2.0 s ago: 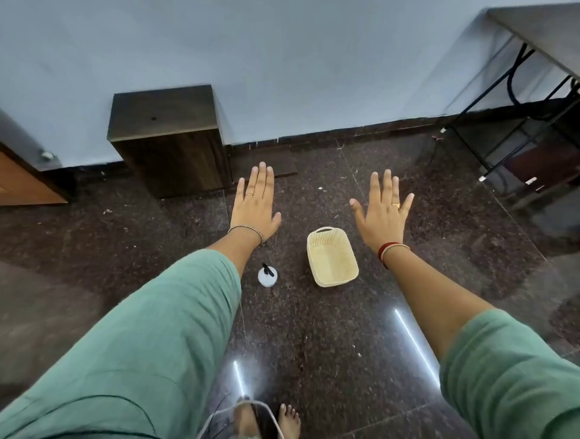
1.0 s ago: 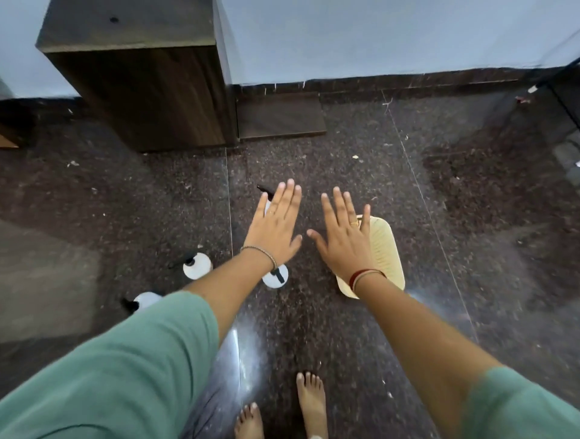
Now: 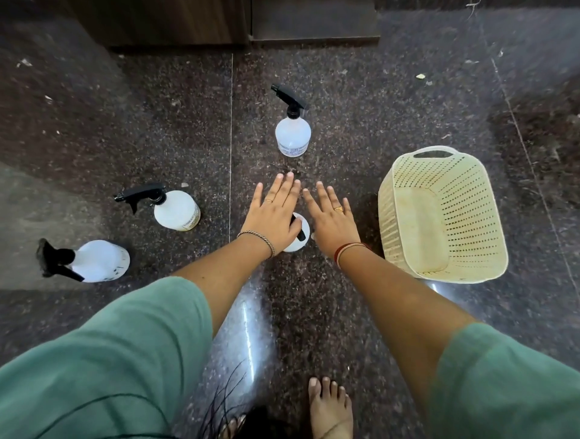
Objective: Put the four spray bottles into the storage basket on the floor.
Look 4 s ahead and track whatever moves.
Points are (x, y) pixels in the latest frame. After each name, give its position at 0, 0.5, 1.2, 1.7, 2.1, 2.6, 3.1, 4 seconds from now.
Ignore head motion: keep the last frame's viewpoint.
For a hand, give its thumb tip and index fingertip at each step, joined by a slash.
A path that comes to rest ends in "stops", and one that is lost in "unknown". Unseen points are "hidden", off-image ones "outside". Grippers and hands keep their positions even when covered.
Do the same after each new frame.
cream plastic storage basket: (442, 217) (442, 217) (442, 217) (451, 258) hidden hidden hidden (186, 269)
left hand: (299, 213)/(295, 179) (302, 213)/(294, 180) (309, 220)/(304, 202) (316, 245)/(303, 201) unknown
right hand: (315, 224)/(308, 186) (286, 234)/(291, 198) (370, 211)/(416, 171) (395, 271)/(400, 270) unknown

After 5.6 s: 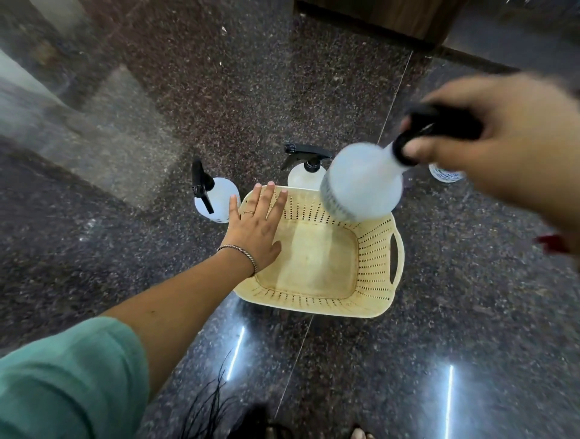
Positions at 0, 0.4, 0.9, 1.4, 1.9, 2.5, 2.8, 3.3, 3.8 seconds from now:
white spray bottle with black trigger: (373, 174) (293, 236) (275, 224) (273, 227) (270, 226) (278, 222) (275, 220) (279, 219) (269, 216)
white spray bottle with black trigger: (215, 196) (215, 196) (215, 196) (219, 196) (214, 189) (251, 237) (279, 264) (273, 266) (270, 263)
left hand: (283, 237)/(282, 187) (270, 247)/(270, 199) (254, 234)/(252, 201) (206, 169)/(197, 178) (193, 167)/(185, 168) (228, 210)/(220, 204) (273, 247)/(265, 245) (282, 278)/(284, 262) (285, 271)/(284, 256)
right hand: (390, 150)/(393, 127) (288, 224)/(290, 217) (266, 209)/(269, 203) (270, 215)/(272, 208) (266, 214)/(274, 205) (294, 211)/(298, 185) (292, 216)/(286, 199) (286, 201)/(291, 197) (277, 197)/(284, 194)

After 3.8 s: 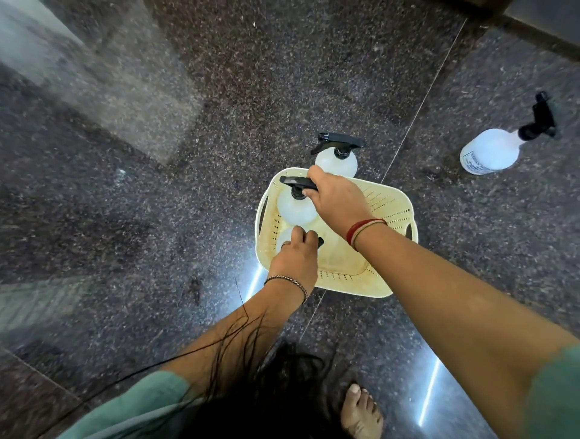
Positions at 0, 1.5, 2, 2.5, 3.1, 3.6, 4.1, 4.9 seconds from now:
white spray bottle with black trigger: (297, 203) (318, 207) (328, 207) (332, 211) (339, 208) (326, 210) stops
white spray bottle with black trigger: (337, 160) (337, 160) (334, 159) (340, 157) (425, 199) (348, 257) (346, 256) (349, 250)
left hand: (307, 252)/(307, 239) (286, 248)/(282, 239) (330, 214)/(316, 171) (337, 200)/(325, 189) (359, 228)/(345, 194) (330, 266)/(330, 240) (338, 254)/(348, 228) (344, 253)/(357, 245)
right hand: (307, 186)/(313, 183) (316, 191)/(325, 189) (336, 152)/(339, 124) (344, 143)/(342, 139) (449, 180)/(452, 171) (354, 257)/(347, 254) (347, 252)/(343, 241) (512, 144)/(547, 104)

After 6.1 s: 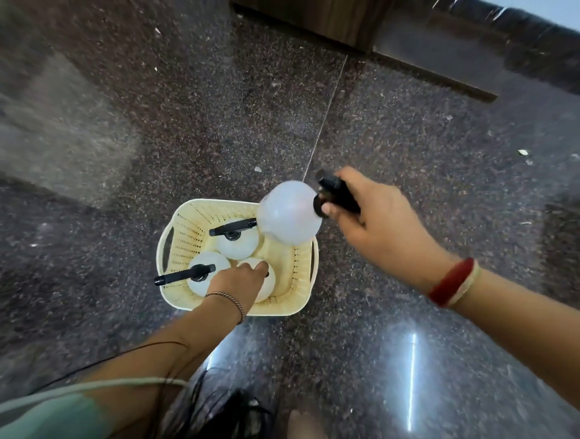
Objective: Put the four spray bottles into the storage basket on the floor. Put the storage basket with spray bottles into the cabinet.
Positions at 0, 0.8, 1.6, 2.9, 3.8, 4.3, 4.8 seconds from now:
cream plastic storage basket: (238, 257) (238, 257) (238, 257) (238, 257) (243, 253) (243, 256) (261, 224)
white spray bottle with black trigger: (236, 239) (236, 239) (236, 239) (236, 239) (236, 239) (236, 239) (246, 199)
white spray bottle with black trigger: (207, 272) (207, 272) (207, 272) (207, 272) (207, 272) (208, 278) (213, 249)
white spray bottle with black trigger: (256, 279) (256, 278) (255, 280) (250, 281) (250, 281) (254, 283) (273, 251)
white spray bottle with black trigger: (295, 211) (285, 250) (271, 247) (277, 245) (277, 245) (279, 245) (301, 202)
left hand: (246, 284)/(256, 264) (253, 279)/(258, 263) (248, 281)/(260, 264) (242, 239)/(234, 204) (166, 246)/(161, 234) (180, 270)/(178, 271) (171, 239)/(171, 228)
right hand: (324, 205)/(333, 197) (294, 243)/(296, 237) (274, 240)/(274, 238) (286, 255)/(294, 206) (316, 267)/(294, 220) (310, 254)/(306, 245) (346, 215)/(338, 208)

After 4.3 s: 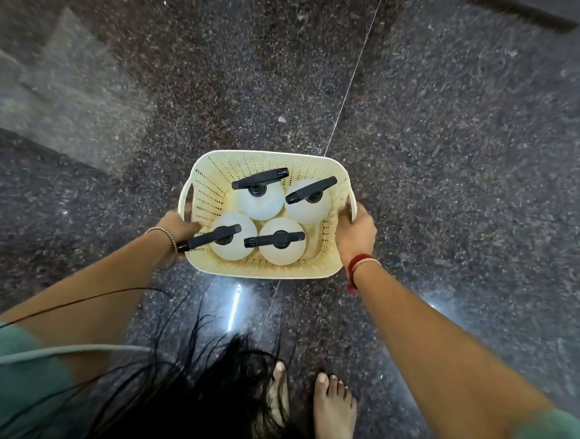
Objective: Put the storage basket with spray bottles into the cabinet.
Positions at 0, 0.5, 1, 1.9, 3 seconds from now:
cream plastic storage basket: (267, 215) (289, 176) outside outside outside
white spray bottle with black trigger: (260, 195) (274, 134) outside outside outside
white spray bottle with black trigger: (231, 235) (236, 194) outside outside outside
white spray bottle with black trigger: (282, 241) (309, 198) outside outside outside
white spray bottle with black trigger: (309, 200) (342, 142) outside outside outside
left hand: (201, 227)/(199, 228) (189, 188)/(189, 177) outside outside outside
right hand: (344, 212)/(339, 203) (396, 159)/(385, 152) outside outside outside

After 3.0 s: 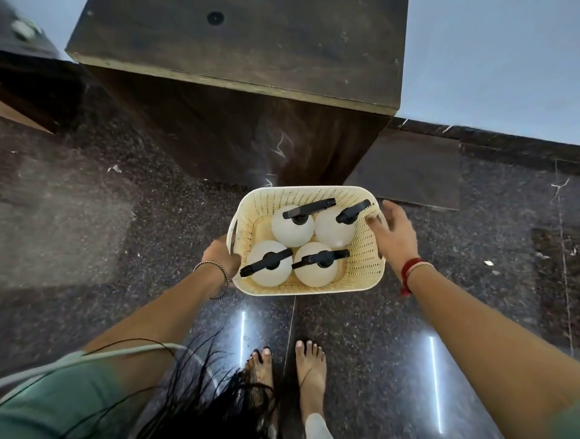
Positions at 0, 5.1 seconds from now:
cream plastic storage basket: (307, 241) (254, 127)
white spray bottle with black trigger: (294, 224) (248, 110)
white spray bottle with black trigger: (269, 262) (228, 136)
white spray bottle with black trigger: (316, 263) (260, 142)
white spray bottle with black trigger: (337, 225) (280, 124)
left hand: (234, 256)/(241, 248) (205, 131)/(205, 128)
right hand: (368, 216)/(380, 203) (293, 152)/(296, 147)

